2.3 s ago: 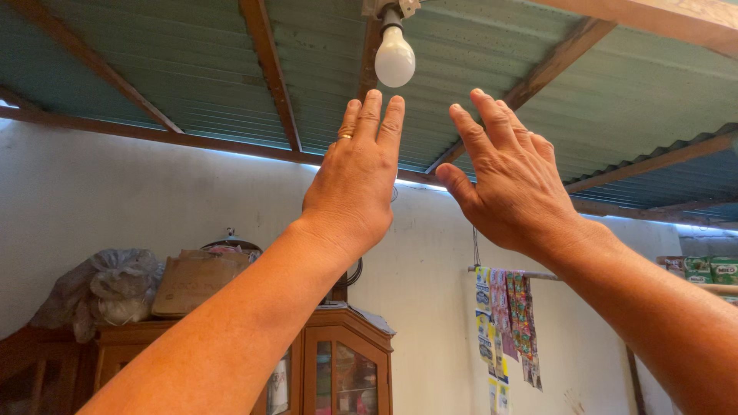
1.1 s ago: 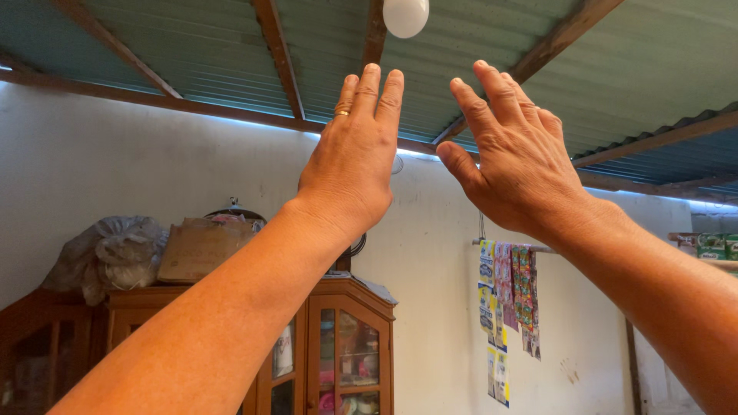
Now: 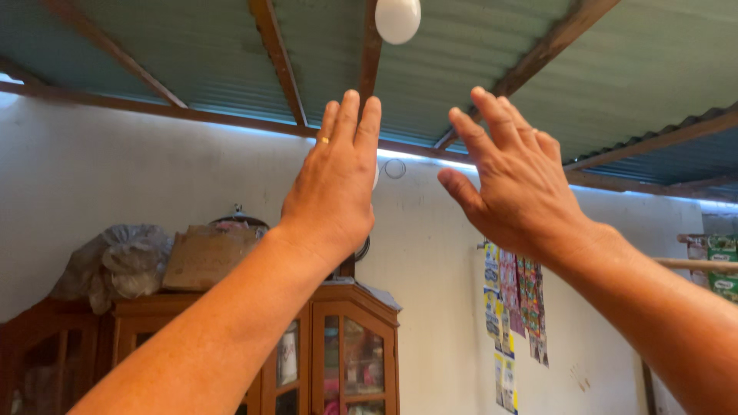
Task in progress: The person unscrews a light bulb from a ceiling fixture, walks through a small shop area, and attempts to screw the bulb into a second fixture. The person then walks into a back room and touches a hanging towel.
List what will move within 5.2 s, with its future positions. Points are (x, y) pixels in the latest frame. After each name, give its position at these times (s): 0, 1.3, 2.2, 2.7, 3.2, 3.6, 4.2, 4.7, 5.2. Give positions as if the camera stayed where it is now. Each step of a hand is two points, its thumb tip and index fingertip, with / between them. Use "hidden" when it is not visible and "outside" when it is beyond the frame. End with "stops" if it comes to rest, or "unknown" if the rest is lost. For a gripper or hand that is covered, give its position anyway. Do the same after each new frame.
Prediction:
smaller white light bulb: (375, 175) (348, 183) (354, 149) (381, 77) (391, 62) (383, 50) (388, 67) stops
left hand: (353, 177)/(369, 99) (327, 188)/(338, 107) (343, 148)/(345, 97) (378, 76)/(373, 20) (389, 80)/(383, 2) (382, 66)/outside (384, 83)/(384, 13) (391, 87)/(385, 13) (391, 85)/(385, 9)
right hand: (444, 175)/(460, 113) (433, 162)/(447, 89) (411, 93)/(421, 41) (406, 69)/(423, 22) (432, 37)/(456, 19) (414, 16)/(433, 10) (419, 12)/(431, 10) (428, 21)/(451, 6) (422, 4)/(418, 16)

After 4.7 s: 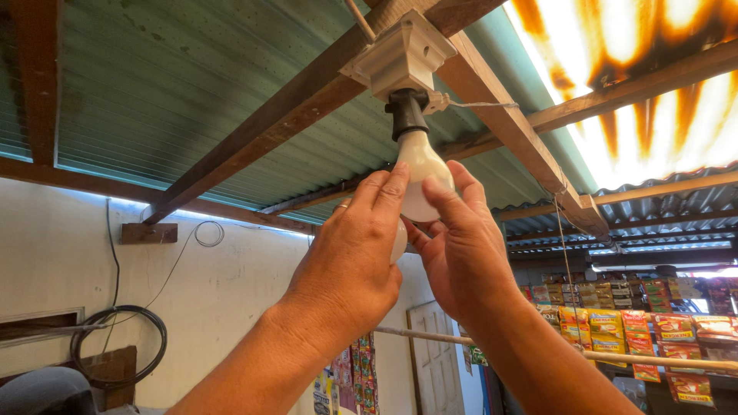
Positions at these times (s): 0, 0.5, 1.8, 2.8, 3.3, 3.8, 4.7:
larger cream-white light bulb: (422, 179) (421, 180) (423, 180) (421, 178) (426, 194) (434, 283) (437, 293)
smaller white light bulb: (398, 240) (402, 239) (409, 242) (414, 240) (404, 234) (408, 232) (434, 244)
left hand: (388, 259)/(399, 161) (392, 259)/(401, 157) (398, 262)/(407, 160) (409, 264)/(412, 164) (405, 262)/(402, 176) (454, 237)/(408, 196) (395, 218)/(413, 212)
right hand: (441, 184)/(444, 161) (454, 172)/(413, 162) (451, 175)/(423, 159) (438, 180)/(427, 159) (431, 200)/(435, 176) (461, 229)/(409, 232) (458, 244)/(402, 238)

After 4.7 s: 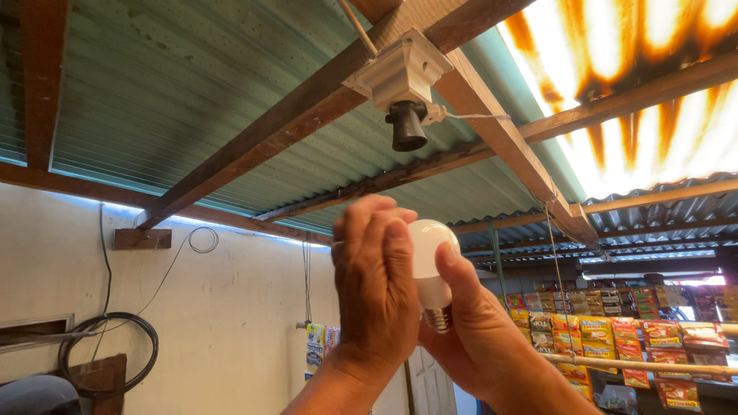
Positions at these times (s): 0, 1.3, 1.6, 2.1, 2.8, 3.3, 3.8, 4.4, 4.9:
larger cream-white light bulb: (434, 295) (393, 288) (403, 291) (398, 289) (397, 292) (401, 296) stops
smaller white light bulb: (431, 249) (455, 197) (438, 194) (419, 182) (418, 176) (421, 176) (419, 177) stops
left hand: (395, 223)/(411, 218) (407, 233)/(397, 214) (425, 233)/(411, 191) (423, 226)/(400, 178) (420, 230)/(398, 177) (426, 225)/(403, 172) (430, 232)/(402, 176) (429, 230)/(401, 176) (424, 233)/(398, 176)
right hand: (453, 249)/(399, 243) (468, 199)/(486, 171) (446, 204)/(468, 187) (427, 191)/(442, 192) (442, 179)/(444, 181) (445, 178)/(444, 183) (442, 181)/(438, 183) (435, 183)/(436, 183) (441, 181)/(433, 185)

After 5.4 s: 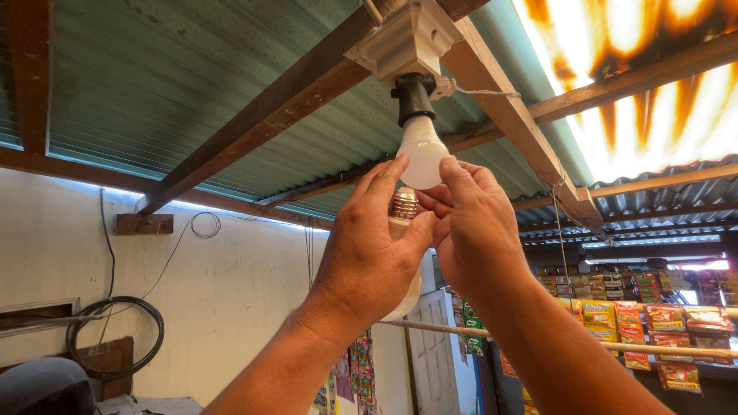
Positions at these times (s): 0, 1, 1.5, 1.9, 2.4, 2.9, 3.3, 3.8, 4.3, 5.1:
left hand: (431, 215)/(403, 154) (436, 215)/(404, 156) (442, 214)/(409, 153) (438, 216)/(414, 153) (441, 218)/(419, 150) (441, 216)/(413, 150) (449, 218)/(415, 155) (445, 218)/(413, 157) (438, 217)/(407, 148) (421, 229)/(391, 167)
right hand: (450, 156)/(439, 162) (452, 155)/(438, 160) (455, 153)/(436, 157) (453, 152)/(435, 161) (449, 152)/(437, 160) (457, 151)/(441, 156) (448, 150)/(442, 153) (439, 145)/(428, 154) (444, 136)/(421, 150) (422, 119)/(413, 139)

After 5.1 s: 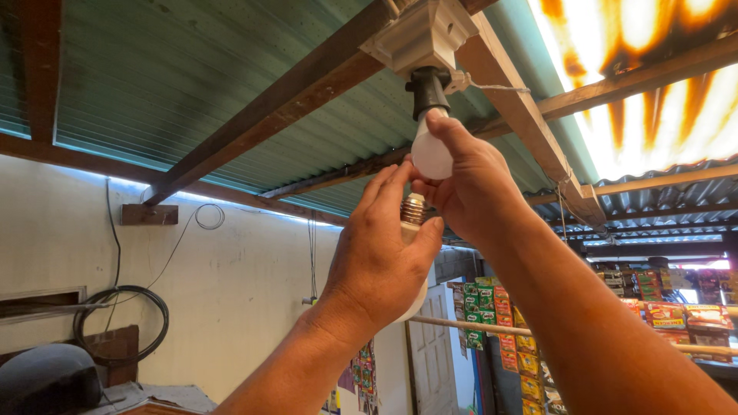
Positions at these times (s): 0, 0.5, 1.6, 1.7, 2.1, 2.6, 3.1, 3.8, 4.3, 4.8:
larger cream-white light bulb: (415, 282) (406, 293) (427, 336) (434, 331) (434, 361) (454, 361) (442, 345) (427, 365) (454, 391) outside
left hand: (436, 223)/(406, 161) (425, 232)/(394, 176) (415, 224)/(427, 270) (415, 228)/(433, 262) (435, 251)/(463, 239) (430, 270)/(432, 280) (436, 314)/(442, 313) (438, 369)/(426, 304) (458, 402)/(450, 314) outside/(489, 354)
right hand: (437, 113)/(426, 134) (441, 152)/(414, 165) (451, 336)/(421, 267) (424, 345)/(415, 275) (442, 363)/(422, 310) (438, 362)/(436, 320) (446, 335)/(443, 289) (449, 358)/(454, 300) (467, 384)/(467, 320) outside/(512, 367)

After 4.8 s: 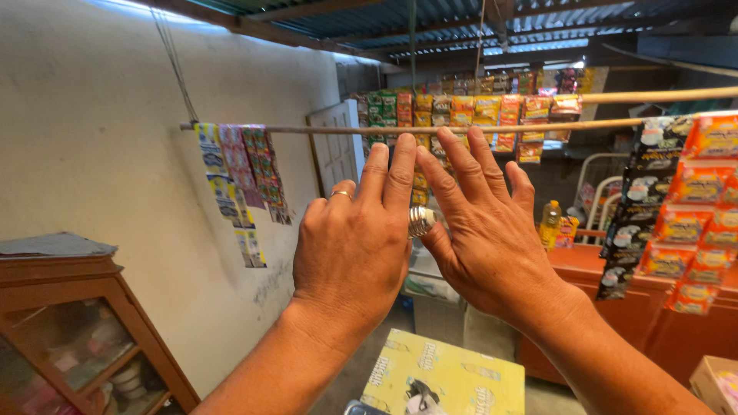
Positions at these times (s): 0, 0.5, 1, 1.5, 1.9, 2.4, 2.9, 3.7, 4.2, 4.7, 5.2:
larger cream-white light bulb: (415, 224) (445, 246) (439, 291) (384, 337) (419, 365) (460, 371) (468, 368) outside outside outside outside
left hand: (394, 224)/(402, 136) (425, 242)/(438, 177) (427, 293)/(432, 230) (374, 338)/(369, 288) (410, 369)/(402, 325) (446, 377)/(440, 332) (455, 380)/(449, 331) outside/(446, 412) outside outside outside
right hand: (427, 224)/(424, 150) (458, 245)/(460, 182) (450, 286)/(446, 232) (396, 330)/(392, 284) (425, 371)/(415, 330) (459, 369)/(445, 327) (464, 371)/(450, 329) outside/(447, 404) outside outside outside

